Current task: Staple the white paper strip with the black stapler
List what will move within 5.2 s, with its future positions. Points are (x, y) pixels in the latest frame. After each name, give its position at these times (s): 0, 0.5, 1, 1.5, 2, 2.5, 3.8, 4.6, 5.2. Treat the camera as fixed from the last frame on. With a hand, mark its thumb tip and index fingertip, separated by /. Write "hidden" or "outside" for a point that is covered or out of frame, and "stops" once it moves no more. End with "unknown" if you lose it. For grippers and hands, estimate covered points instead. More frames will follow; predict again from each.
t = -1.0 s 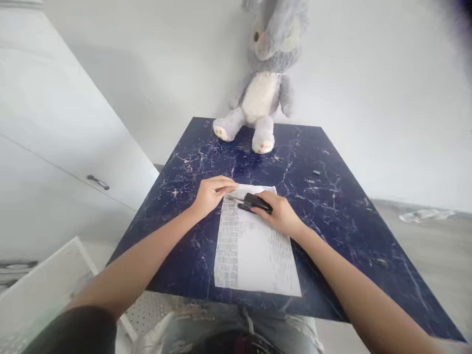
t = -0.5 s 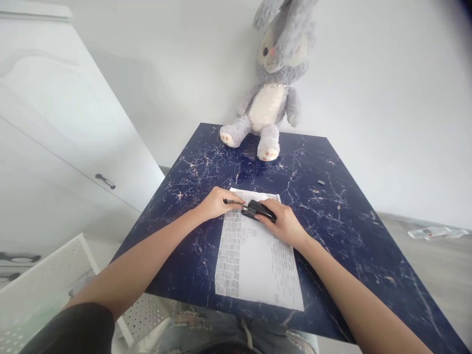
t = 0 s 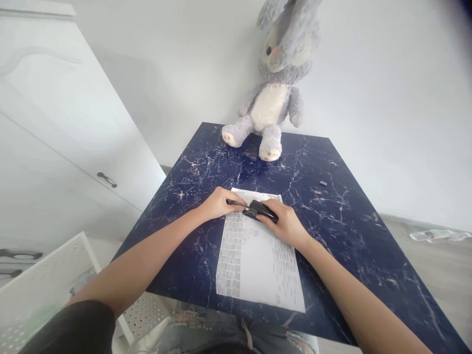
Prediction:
black stapler: (260, 210) (261, 211) (261, 209) (259, 216) (263, 215) (260, 216) (264, 214) (261, 213) (300, 206)
left hand: (245, 209)/(248, 206) (244, 210)/(247, 206) (238, 208)/(245, 206) (244, 216)/(248, 210) (241, 213)/(246, 207) (237, 211)/(244, 208) (244, 194)/(249, 195) (246, 202)/(251, 197) (242, 202)/(249, 198)
right hand: (260, 215)/(258, 207) (260, 215)/(258, 208) (260, 215)/(258, 207) (258, 221)/(256, 214) (321, 184)/(318, 173) (265, 177)/(258, 176) (275, 211)/(264, 207) (262, 220)/(260, 211) (299, 206)/(299, 204)

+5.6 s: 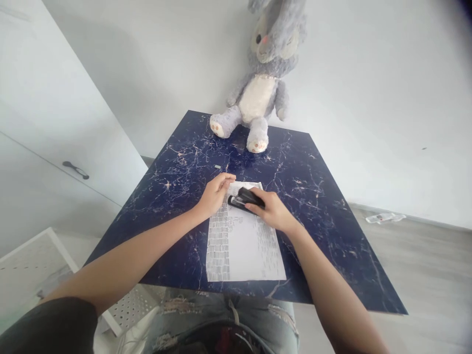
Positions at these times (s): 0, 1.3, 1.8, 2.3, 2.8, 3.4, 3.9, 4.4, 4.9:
black stapler: (247, 201) (238, 188) (249, 194) (240, 192) (241, 205) (245, 210) (245, 210) (242, 205) (243, 206)
small strip of staples: hidden hidden hidden hidden hidden (265, 169) (282, 172) (297, 176) (297, 176)
small strip of staples: (218, 167) (218, 167) (218, 167) (218, 167) (217, 167) (216, 168) (219, 176) (222, 184) hidden
left hand: (231, 180)/(236, 180) (225, 172)/(230, 177) (228, 179)/(227, 179) (232, 182)/(230, 185) (225, 173)/(231, 167) (216, 166)/(217, 163) (215, 175)/(217, 176) (230, 187)/(228, 188) (230, 200)/(232, 200)
right hand: (247, 203)/(249, 202) (251, 200)/(233, 191) (260, 202)/(247, 190) (250, 201)/(237, 197) (244, 214)/(243, 198) (266, 172)/(262, 172) (296, 171)/(296, 167) (239, 207)/(237, 200) (240, 207)/(238, 202)

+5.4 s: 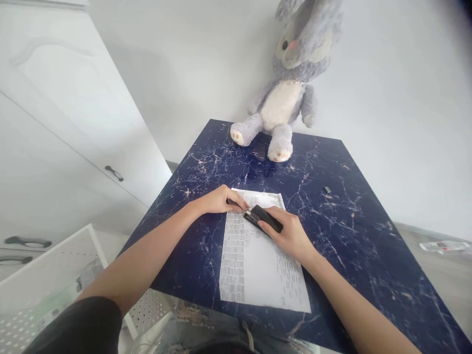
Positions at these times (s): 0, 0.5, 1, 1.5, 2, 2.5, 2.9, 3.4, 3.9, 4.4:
black stapler: (263, 219) (261, 234) (312, 209) (299, 214) (301, 219) (304, 229) (310, 234) (295, 233) (294, 231) (291, 232)
white printed paper: (263, 252) (263, 252) (258, 247) (251, 235) (249, 236) (247, 229) (244, 227) stops
left hand: (243, 212)/(249, 212) (248, 241)/(259, 219) (263, 234)/(272, 214) (252, 222)/(269, 219) (245, 220)/(273, 223) (255, 232)/(279, 243) (263, 237)/(279, 240) (267, 240)/(275, 241) (262, 243)/(276, 244) (261, 243)/(279, 246)
right hand: (261, 221)/(258, 215) (258, 242)/(254, 230) (312, 207)/(311, 208) (299, 213)/(297, 213) (300, 219)/(297, 217) (304, 232)/(298, 229) (310, 237)/(305, 234) (299, 239)/(296, 237) (293, 237)/(291, 233) (291, 209)/(289, 223)

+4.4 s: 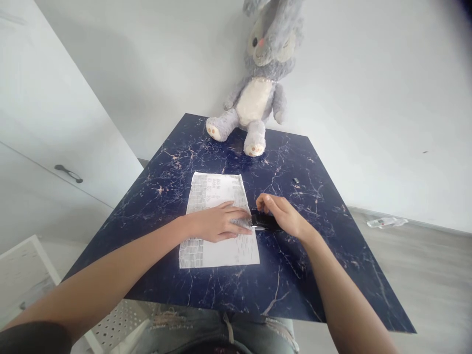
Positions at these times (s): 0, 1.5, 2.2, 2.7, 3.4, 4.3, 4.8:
black stapler: (264, 221) (245, 191) (239, 204) (228, 184) (226, 188) (207, 208) (207, 208)
white printed paper: (219, 220) (225, 235) (238, 249) (281, 249) (273, 249) (209, 238) (230, 231)
left hand: (236, 234)/(253, 236) (243, 256)/(256, 253) (234, 205)/(244, 196) (226, 189)/(228, 182) (222, 190)/(225, 183) (113, 141)/(126, 156) (131, 148)/(134, 154)
right hand: (262, 199)/(261, 213) (240, 189)/(245, 191) (248, 205)/(241, 198) (286, 220)/(276, 212) (269, 188)/(273, 179) (214, 175)/(228, 165) (192, 166)/(189, 156)

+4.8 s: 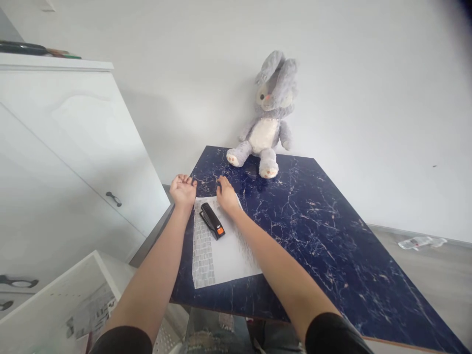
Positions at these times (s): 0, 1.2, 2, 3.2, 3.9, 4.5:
black stapler: (212, 220) (258, 221) (261, 209) (254, 213) (262, 221) (262, 221)
left hand: (178, 176)/(180, 181) (240, 196)/(244, 198) (234, 186)/(243, 191) (274, 219)/(284, 208) (219, 183)/(224, 177) (232, 189)/(235, 187)
right hand: (221, 188)/(217, 180) (273, 226)/(264, 220) (273, 220)/(262, 207) (272, 225)/(268, 217) (313, 199)/(311, 201) (289, 204)/(284, 202)

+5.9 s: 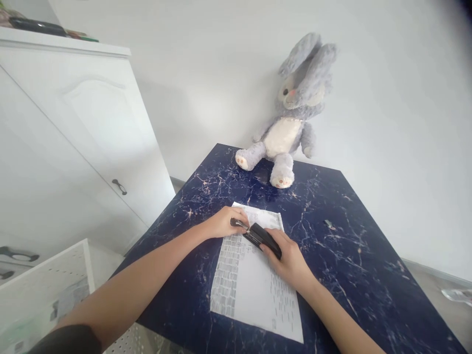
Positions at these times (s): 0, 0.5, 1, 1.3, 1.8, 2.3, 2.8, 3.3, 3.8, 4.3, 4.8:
black stapler: (263, 239) (264, 240) (272, 240) (314, 232) (309, 243) (310, 261) (302, 287) (301, 286) (293, 285) (286, 286) (288, 281)
white printed paper: (257, 272) (257, 272) (257, 272) (256, 266) (256, 263) (256, 258) (255, 255) (255, 256) (256, 258) stops
left hand: (248, 233)/(251, 229) (239, 231)/(248, 226) (259, 231)/(253, 225) (260, 242)/(262, 235) (263, 266)/(273, 245) (261, 255)/(266, 239) (264, 288)/(283, 262) (261, 289)/(277, 299) (259, 300)/(279, 309) (259, 302)/(279, 310) (257, 300)/(280, 305)
right hand: (266, 244)/(262, 234) (269, 243)/(266, 235) (275, 246)/(273, 235) (313, 234)/(312, 226) (306, 249)/(302, 240) (309, 271)/(299, 258) (303, 303)/(288, 291) (304, 299)/(291, 289) (279, 253)/(290, 274) stops

